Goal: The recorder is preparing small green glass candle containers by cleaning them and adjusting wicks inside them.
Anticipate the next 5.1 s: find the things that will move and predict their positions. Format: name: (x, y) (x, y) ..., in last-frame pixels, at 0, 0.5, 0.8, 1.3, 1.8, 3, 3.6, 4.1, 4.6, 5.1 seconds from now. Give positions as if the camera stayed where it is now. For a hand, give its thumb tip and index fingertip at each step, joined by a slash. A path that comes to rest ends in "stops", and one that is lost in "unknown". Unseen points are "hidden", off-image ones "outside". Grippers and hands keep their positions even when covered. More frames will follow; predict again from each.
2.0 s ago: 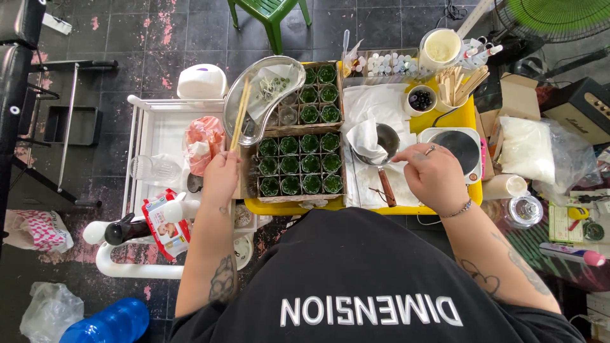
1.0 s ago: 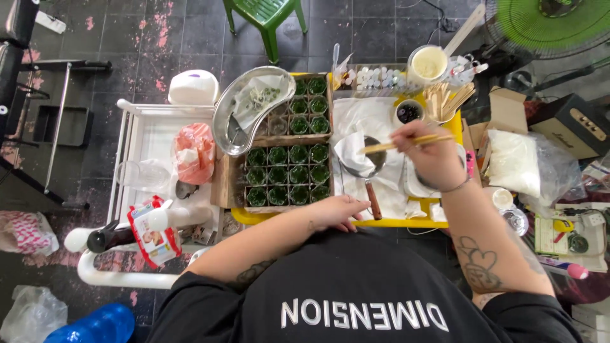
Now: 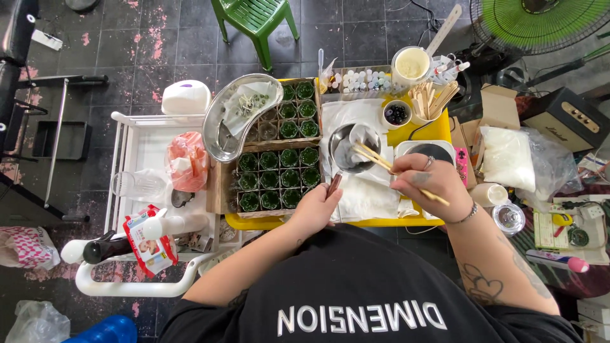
pair of wooden chopsticks: (400, 173) (384, 185) (387, 189) (359, 200) (377, 195) (358, 190) (366, 195) (350, 193) (391, 156) (386, 154)
small steel saucepan with wooden handle: (354, 149) (341, 150) (342, 151) (339, 152) (333, 153) (319, 146) (329, 156) (324, 142) (313, 144) (315, 157)
crumpled white tissue: (356, 143) (343, 152) (343, 157) (336, 157) (339, 147) (315, 151) (331, 160) (319, 153) (322, 144) (315, 163)
left hand: (342, 191)/(339, 196) (323, 195)/(317, 198) (323, 195)/(314, 199) (321, 194)/(312, 199) (311, 194)/(304, 197) (307, 189)/(303, 192) (307, 190)/(302, 196) (310, 186)/(305, 189) (302, 187)/(299, 192) (303, 196)/(304, 200)
right hand: (393, 189)/(397, 185) (379, 188)/(381, 194) (394, 175)/(385, 194) (354, 212)/(362, 216) (367, 223)/(377, 213) (364, 188)/(357, 208) (356, 214)/(373, 215) (353, 185)/(351, 209) (416, 135)/(409, 158) (417, 129)/(404, 153)

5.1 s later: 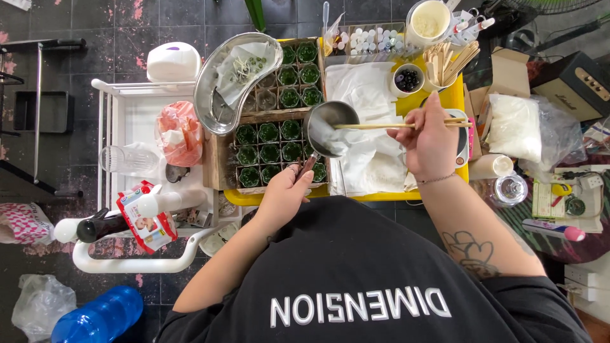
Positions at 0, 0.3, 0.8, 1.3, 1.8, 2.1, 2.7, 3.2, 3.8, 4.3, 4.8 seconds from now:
pair of wooden chopsticks: (402, 125) (424, 128) (438, 155) (374, 154) (380, 168) (362, 176) (398, 172) (396, 163) (387, 165) (396, 166) (409, 171)
small steel saucepan with wooden handle: (332, 129) (334, 132) (334, 131) (337, 134) (333, 136) (332, 127) (339, 138) (340, 139) (343, 138) (344, 128) (358, 137)
crumpled white tissue: (327, 136) (333, 146) (338, 145) (323, 140) (341, 130) (325, 139) (342, 144) (344, 141) (347, 131) (334, 139) (363, 125)
left hand: (311, 173)/(312, 177) (309, 172)/(312, 178) (309, 171)/(312, 175) (310, 175)/(315, 178) (309, 180)/(310, 184) (313, 179)/(309, 179) (313, 182)/(311, 184) (316, 182)/(314, 181) (321, 183)/(319, 185) (320, 174)/(317, 173) (321, 181)/(316, 183)
right hand: (438, 96)/(423, 124) (466, 107)/(440, 140) (469, 131)/(445, 165) (385, 149)/(377, 163) (368, 188)/(385, 187) (360, 184)/(367, 196) (397, 182)/(404, 191) (399, 159)/(400, 179) (385, 164)/(389, 170) (425, 148)/(412, 173) (398, 198)/(408, 190)

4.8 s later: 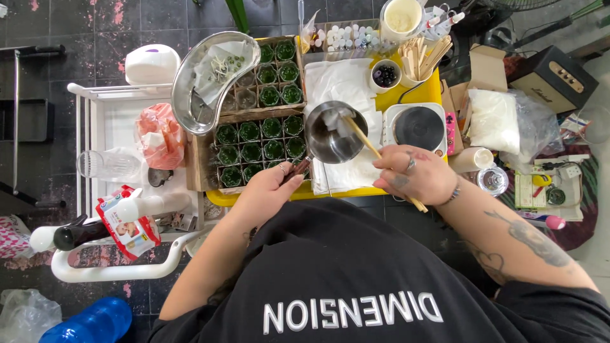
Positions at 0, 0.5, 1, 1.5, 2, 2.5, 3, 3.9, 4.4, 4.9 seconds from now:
pair of wooden chopsticks: (385, 163) (397, 174) (408, 159) (409, 176) (409, 164) (408, 144) (441, 149) (403, 144) (498, 134) (451, 161)
small steel saucepan with wooden handle: (335, 132) (339, 138) (351, 122) (353, 116) (362, 123) (363, 127) (353, 119) (348, 134) (344, 122) (353, 118)
crumpled white tissue: (338, 120) (348, 136) (346, 136) (367, 120) (370, 112) (355, 124) (367, 113) (341, 148) (400, 106) (379, 124)
left hand: (301, 177)/(297, 180) (306, 181)/(303, 181) (327, 174)/(321, 171) (331, 168)/(330, 170) (337, 171)/(336, 175) (335, 172)/(329, 178) (316, 168)/(321, 169) (319, 173)/(322, 178) (310, 157)/(315, 170) (318, 154)/(324, 167)
right hand: (376, 190)/(384, 181) (392, 182)/(392, 182) (429, 147)/(418, 169) (411, 193)/(413, 192) (402, 182)/(410, 181) (418, 140)/(411, 158) (453, 148)/(449, 169) (412, 117)/(400, 142) (561, 117)/(522, 134) (513, 164)/(473, 170)

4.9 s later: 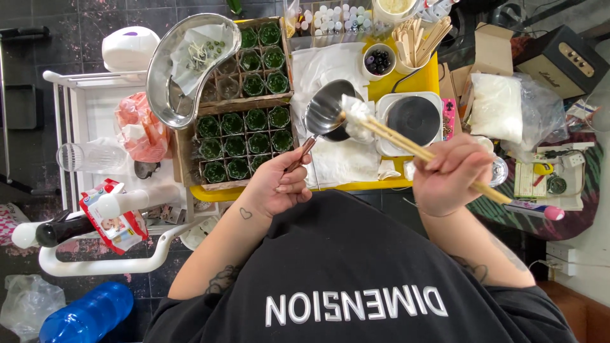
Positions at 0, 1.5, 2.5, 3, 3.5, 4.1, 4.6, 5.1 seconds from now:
pair of wooden chopsticks: (431, 157) (386, 156) (375, 150) (401, 118) (448, 152) (342, 165) (350, 133) (346, 151)
small steel saucepan with wooden handle: (334, 111) (330, 116) (320, 100) (324, 103) (275, 83) (201, 77) (220, 66) (254, 54)
crumpled white tissue: (357, 117) (333, 121) (315, 108) (319, 108) (325, 119) (324, 139) (345, 108) (332, 112)
left hand: (298, 147)/(303, 161) (301, 166)/(300, 168) (299, 159)/(299, 159) (298, 164)/(297, 167) (256, 156)/(263, 145) (209, 146)/(219, 150) (220, 132)/(229, 137) (237, 121)/(245, 126)
right hand: (494, 163)/(455, 167) (380, 158)/(382, 162) (383, 146)/(378, 168) (443, 88)/(421, 103) (514, 143)/(476, 159) (336, 163)/(334, 171) (338, 130)/(340, 129) (338, 144)/(336, 143)

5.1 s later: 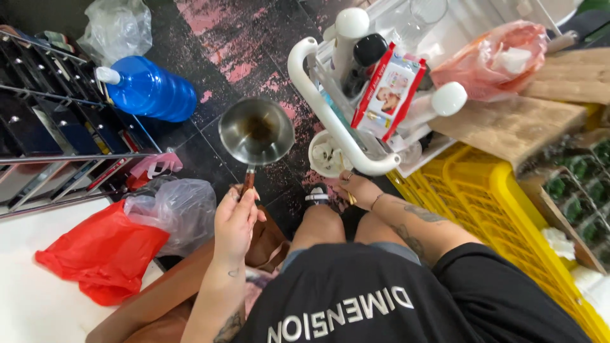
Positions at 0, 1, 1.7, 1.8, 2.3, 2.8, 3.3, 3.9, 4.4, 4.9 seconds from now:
pair of wooden chopsticks: (349, 191) (461, 259) (419, 216) (416, 216) (401, 199) (398, 183) (410, 169) (414, 166) (400, 160) (390, 160)
small steel saucepan with wooden handle: (256, 131) (370, 215) (370, 187) (370, 185) (369, 167) (378, 155) (384, 145) (379, 144) stops
left hand: (246, 193)/(254, 196) (318, 246)/(321, 255) (373, 236)/(376, 232) (377, 236)/(379, 230) (387, 218)/(391, 219) (383, 206)/(385, 206) (409, 184)/(406, 184) (411, 198)/(407, 199) (361, 199)/(365, 201) (333, 199)/(342, 200)
right hand: (340, 185)/(338, 184) (465, 265)/(447, 259) (424, 222)/(413, 222) (420, 221)/(411, 222) (392, 214)/(394, 207) (398, 202)/(391, 194) (420, 188)/(408, 173) (438, 195)/(433, 175) (425, 192)/(431, 168) (413, 192)/(415, 178)

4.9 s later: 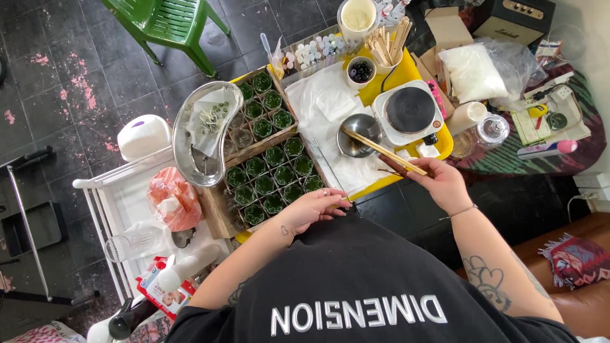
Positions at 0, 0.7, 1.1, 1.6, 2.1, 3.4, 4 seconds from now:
pair of wooden chopsticks: (384, 151) (398, 135) (253, 134) (218, 143) (211, 150) stops
left hand: (338, 197)/(346, 197) (325, 198)/(336, 197) (271, 218)/(286, 209) (246, 240)/(261, 230) (254, 227)/(268, 219) (243, 191)/(240, 184) (260, 205)/(259, 200)
right hand: (411, 176)/(411, 163) (427, 135)/(418, 137) (265, 178)/(264, 176) (218, 193)/(219, 188) (232, 192)/(212, 170) (348, 192)/(358, 194) (374, 63)/(375, 64)

